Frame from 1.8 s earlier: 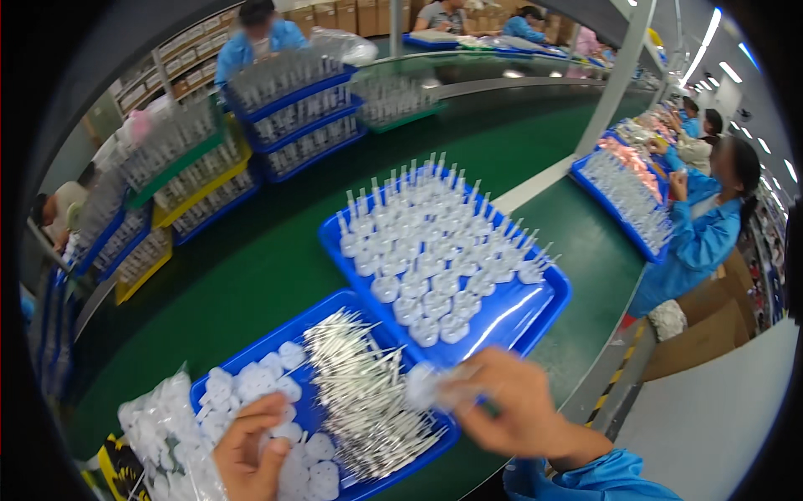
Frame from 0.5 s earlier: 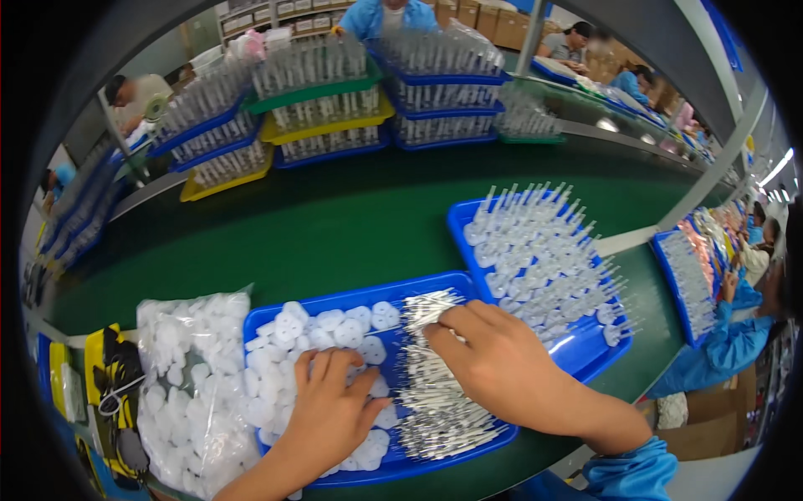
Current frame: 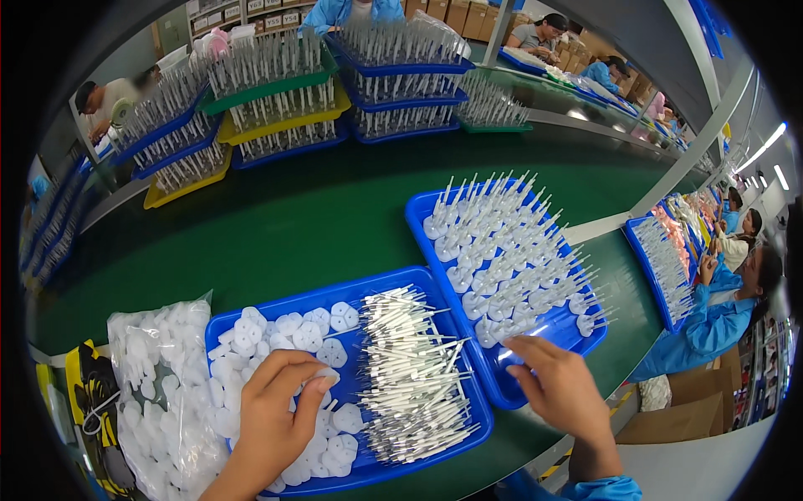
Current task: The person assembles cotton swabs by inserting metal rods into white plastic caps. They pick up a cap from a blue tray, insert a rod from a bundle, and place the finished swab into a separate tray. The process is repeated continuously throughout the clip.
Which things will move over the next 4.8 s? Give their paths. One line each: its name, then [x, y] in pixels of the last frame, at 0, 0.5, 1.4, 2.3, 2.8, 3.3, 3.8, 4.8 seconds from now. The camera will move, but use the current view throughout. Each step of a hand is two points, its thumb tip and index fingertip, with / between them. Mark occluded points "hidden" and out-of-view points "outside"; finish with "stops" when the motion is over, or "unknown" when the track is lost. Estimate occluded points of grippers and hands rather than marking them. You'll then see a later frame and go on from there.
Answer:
white plastic cap: [325, 377] [319, 373] [322, 353] hidden hidden [354, 377] [354, 387] [356, 395]
bundle of white-sleeved metal rods: hidden hidden [382, 319] [393, 380] [402, 384] [415, 370] [410, 392] [398, 397]
left hand: [326, 381]/[325, 374] [311, 376]/[317, 365] [310, 358]/[320, 343] [412, 468]/[426, 446] [409, 461]/[423, 439] [338, 385]/[354, 366] [334, 392]/[341, 384] [355, 419]/[355, 388]
right hand: [517, 369]/[513, 346] [502, 365]/[498, 347] [400, 324]/[391, 312] [391, 390]/[354, 369] [386, 401]/[352, 385] [402, 377]/[398, 372] [393, 407]/[395, 382] [386, 411]/[399, 394]

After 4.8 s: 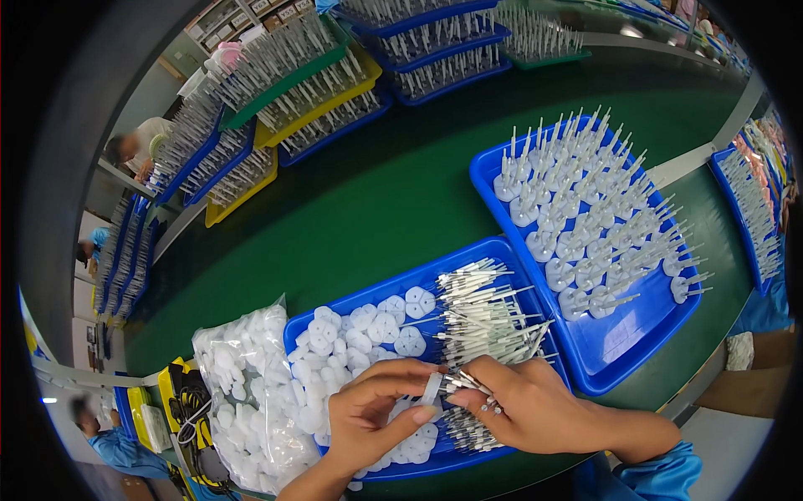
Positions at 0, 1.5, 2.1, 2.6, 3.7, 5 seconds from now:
white plastic cap: [430, 391] [432, 393] [432, 397] [418, 369] [427, 392] [434, 397]
bundle of white-sleeved metal rods: [474, 391] [483, 396] [488, 400] [486, 392] [479, 405] [487, 406]
white-sleeved metal rod: [448, 387] hidden hidden [436, 410] hidden hidden
left hand: [430, 414]/[428, 386] [443, 417]/[436, 385] [440, 417]/[437, 390] [404, 379]/[413, 356] [427, 416]/[424, 391] [445, 420]/[435, 393]
right hand: [461, 405]/[476, 387] [464, 401]/[456, 382] [461, 407]/[454, 390] [468, 395]/[452, 375] [457, 411]/[457, 388] [465, 408]/[457, 388]

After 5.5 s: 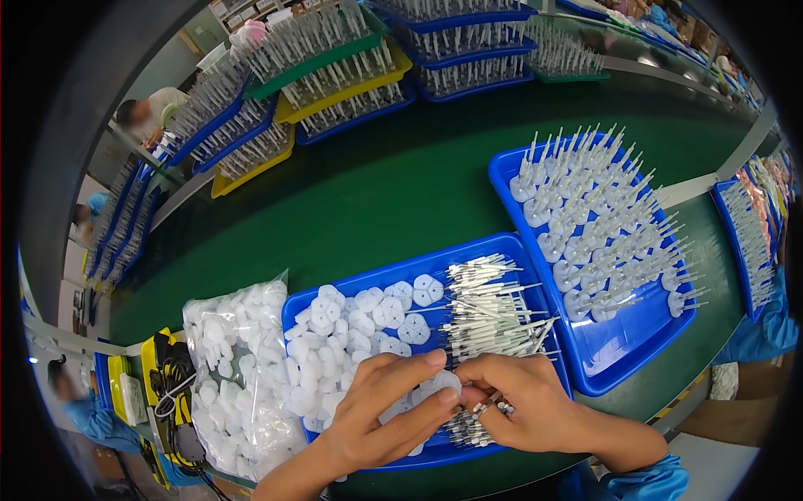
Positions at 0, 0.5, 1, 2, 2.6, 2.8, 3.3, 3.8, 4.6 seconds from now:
white plastic cap: [438, 390] [440, 387] [413, 366] [446, 391] [451, 386] [445, 386] [430, 366] [427, 371] [433, 387]
bundle of white-sleeved metal rods: [493, 403] [496, 402] [493, 370] [500, 399] [507, 392] [502, 409] [495, 383] [494, 389] [490, 394]
white-sleeved metal rod: hidden hidden [421, 414] [435, 433] [432, 434] [440, 433] [444, 413] [446, 410] [450, 432]
white-sleeved metal rod: hidden hidden [436, 409] [453, 438] [449, 435] [455, 429] [464, 396] [458, 393] hidden
left hand: [448, 409]/[453, 388] [449, 414]/[440, 366] [411, 378]/[407, 341] [429, 395]/[432, 365] [429, 394]/[431, 379] [431, 393]/[434, 368] [412, 378]/[421, 362] [419, 392]/[418, 370] [424, 408]/[428, 382]
right hand: [471, 404]/[459, 378] [472, 405]/[459, 378] [475, 386]/[470, 354] [470, 398]/[460, 378] [479, 393]/[463, 369] [476, 392]/[462, 375] [477, 385]/[469, 366] [470, 396]/[473, 379] [458, 401]/[463, 386]

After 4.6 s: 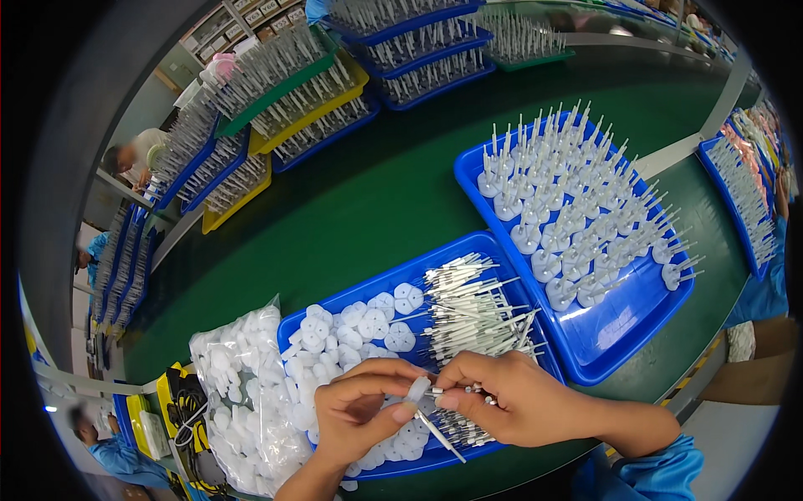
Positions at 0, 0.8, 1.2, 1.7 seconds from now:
left hand: [413, 413]/[412, 388] [433, 415]/[422, 387] [437, 416]/[428, 394] [443, 414]/[440, 386]
right hand: [442, 404]/[447, 389] [447, 394]/[448, 380] [453, 397]/[450, 381] [458, 395]/[449, 386]

